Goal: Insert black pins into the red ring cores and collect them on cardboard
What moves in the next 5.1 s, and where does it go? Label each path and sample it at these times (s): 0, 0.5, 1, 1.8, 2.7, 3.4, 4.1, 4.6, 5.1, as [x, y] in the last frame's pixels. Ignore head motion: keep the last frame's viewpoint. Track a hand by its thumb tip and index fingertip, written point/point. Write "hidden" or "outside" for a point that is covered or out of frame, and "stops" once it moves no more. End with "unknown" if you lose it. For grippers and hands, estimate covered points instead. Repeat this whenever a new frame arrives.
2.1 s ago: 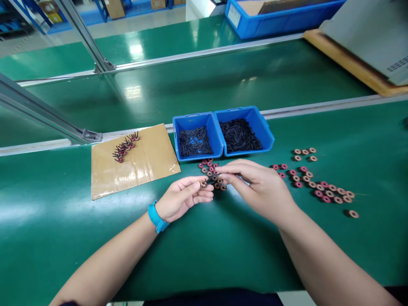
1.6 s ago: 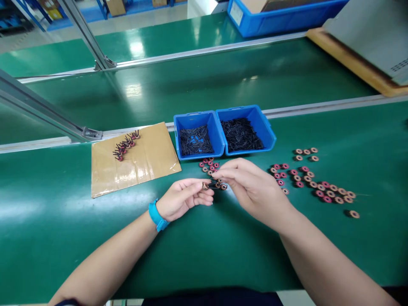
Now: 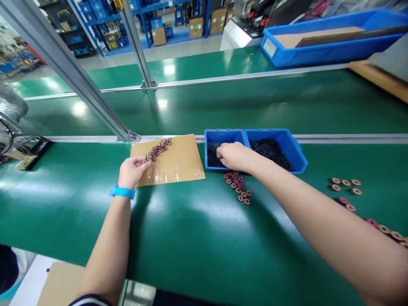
left hand: [153, 164]/[147, 160] [157, 164]/[146, 159] [245, 205]/[238, 194] [232, 196]/[229, 191] [232, 195]/[228, 190] [231, 195]/[227, 191] [232, 196]/[227, 190] [229, 190]/[230, 188] [230, 190]/[229, 188]
right hand: [223, 157]/[219, 158] [225, 149]/[222, 151] [230, 145]/[224, 146] [242, 180]/[235, 178] [241, 181]/[232, 181] [240, 180]/[235, 181] [243, 182]/[243, 197] [255, 182]/[239, 181] [254, 187]/[237, 184]

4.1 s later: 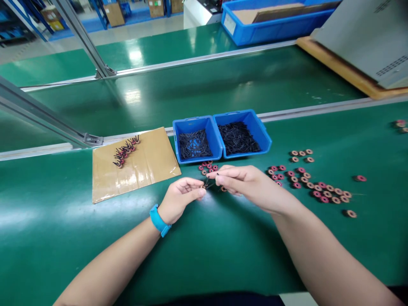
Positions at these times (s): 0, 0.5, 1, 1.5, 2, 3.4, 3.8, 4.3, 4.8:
copper-wound ring core: [203, 186] [204, 186] [204, 185] [204, 185] [204, 185] [203, 184] [203, 184] [205, 187] [188, 175]
small bunch of black pins: [211, 178] [211, 179] [209, 181] [209, 182] [209, 183] [208, 179] [207, 181] [210, 186] [190, 174]
left hand: [206, 192]/[202, 186] [203, 186]/[204, 183] [203, 187]/[203, 184] [203, 188]/[203, 184] [203, 187]/[203, 183] [203, 187]/[201, 182] [204, 188]/[201, 183] [204, 190]/[204, 181] [186, 176]/[188, 172]
right hand: [214, 178]/[217, 192] [226, 174]/[211, 176] [226, 179]/[210, 179] [226, 178]/[210, 179] [223, 180]/[208, 181] [221, 179]/[208, 177] [221, 181]/[207, 181] [218, 182]/[202, 172] [218, 178]/[208, 166]

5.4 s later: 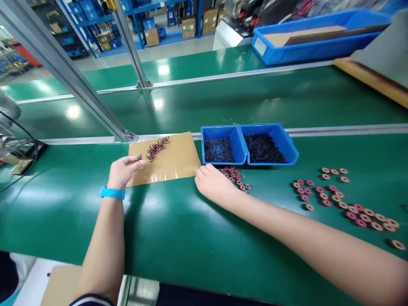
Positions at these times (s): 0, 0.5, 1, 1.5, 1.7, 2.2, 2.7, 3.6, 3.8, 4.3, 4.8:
copper-wound ring core: [139, 159] [146, 160] stops
small bunch of black pins: hidden hidden hidden hidden [218, 141] [235, 147] [233, 176] stops
left hand: [147, 163]/[141, 161] [153, 160]/[141, 161] [210, 186]/[208, 182] [224, 180]/[224, 175] [226, 181]/[226, 177] [222, 183]/[219, 179] [224, 185]/[221, 179] stops
right hand: [200, 181]/[200, 183] [222, 146]/[218, 149] [211, 147]/[207, 146] [221, 143]/[216, 146] [224, 141]/[218, 144] [237, 150]/[232, 149] [238, 178]/[234, 178] [236, 181]/[235, 179] stops

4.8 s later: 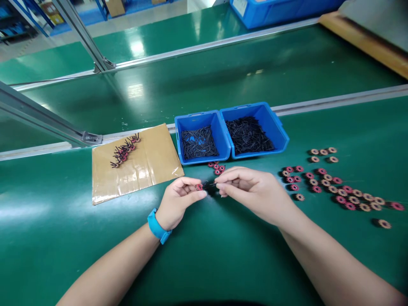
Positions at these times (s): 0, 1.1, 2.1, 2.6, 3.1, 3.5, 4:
red ring core: [199, 187] [200, 185] [205, 189] [207, 193] [203, 193] [141, 173] [118, 168]
small bunch of black pins: [212, 184] [215, 179] [212, 190] [211, 197] [208, 198] [144, 171] [114, 165]
left hand: [206, 195]/[200, 185] [206, 194]/[198, 183] [209, 199]/[204, 187] [212, 204]/[209, 188] [212, 203]/[203, 190] [145, 176]/[140, 172] [126, 171]/[108, 178]
right hand: [218, 187]/[216, 185] [221, 176]/[219, 181] [221, 187]/[208, 172] [231, 174]/[221, 156] [202, 145]/[205, 143] [202, 145]/[201, 144] [205, 137]/[201, 139]

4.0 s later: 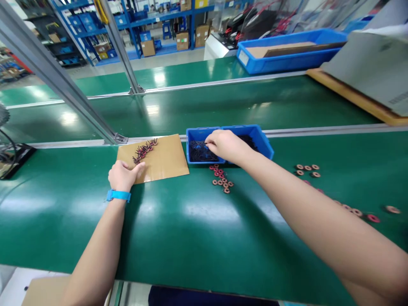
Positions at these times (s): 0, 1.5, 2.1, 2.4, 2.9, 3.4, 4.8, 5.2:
small bunch of black pins: hidden [231, 166] [233, 167] [232, 168] [231, 169] [229, 169] [224, 173] [230, 174]
left hand: [144, 164]/[129, 168] [217, 179]/[215, 176] [219, 181]/[218, 176] [217, 181]/[217, 176] [219, 181]/[218, 176] [219, 182]/[219, 177] [222, 186]/[220, 179] [219, 181]/[218, 176]
right hand: [210, 144]/[206, 146] [236, 168]/[238, 166] [235, 168]/[237, 168] [234, 169]/[236, 168] [232, 170]/[233, 169] [232, 171]/[234, 169] [231, 175]/[230, 172] [237, 174]/[234, 174]

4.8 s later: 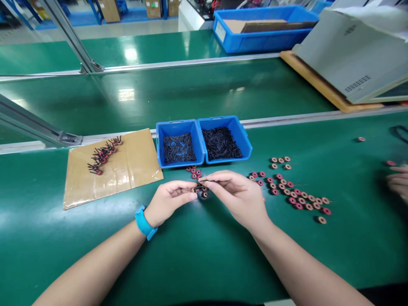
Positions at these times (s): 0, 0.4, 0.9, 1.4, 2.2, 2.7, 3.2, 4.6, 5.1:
copper-wound ring core: [195, 190] [195, 188] [195, 189] [195, 189] [193, 191] [170, 190] [111, 180] [106, 168] [106, 168]
small bunch of black pins: [200, 183] [206, 183] [204, 183] [201, 186] [196, 187] [172, 189] [112, 175] [107, 166] [107, 166]
left hand: [197, 198]/[196, 186] [194, 192]/[193, 184] [194, 193]/[193, 184] [195, 193]/[193, 184] [197, 200]/[191, 191] [177, 198]/[176, 186] [120, 180]/[112, 179] [193, 196]/[194, 186] [194, 194]/[197, 189]
right hand: [207, 184]/[205, 181] [213, 182]/[211, 183] [210, 183]/[209, 183] [208, 189]/[207, 190] [205, 191]/[202, 191] [210, 163]/[204, 161] [179, 148]/[179, 151] [210, 176]/[211, 173] [208, 179]/[207, 177]

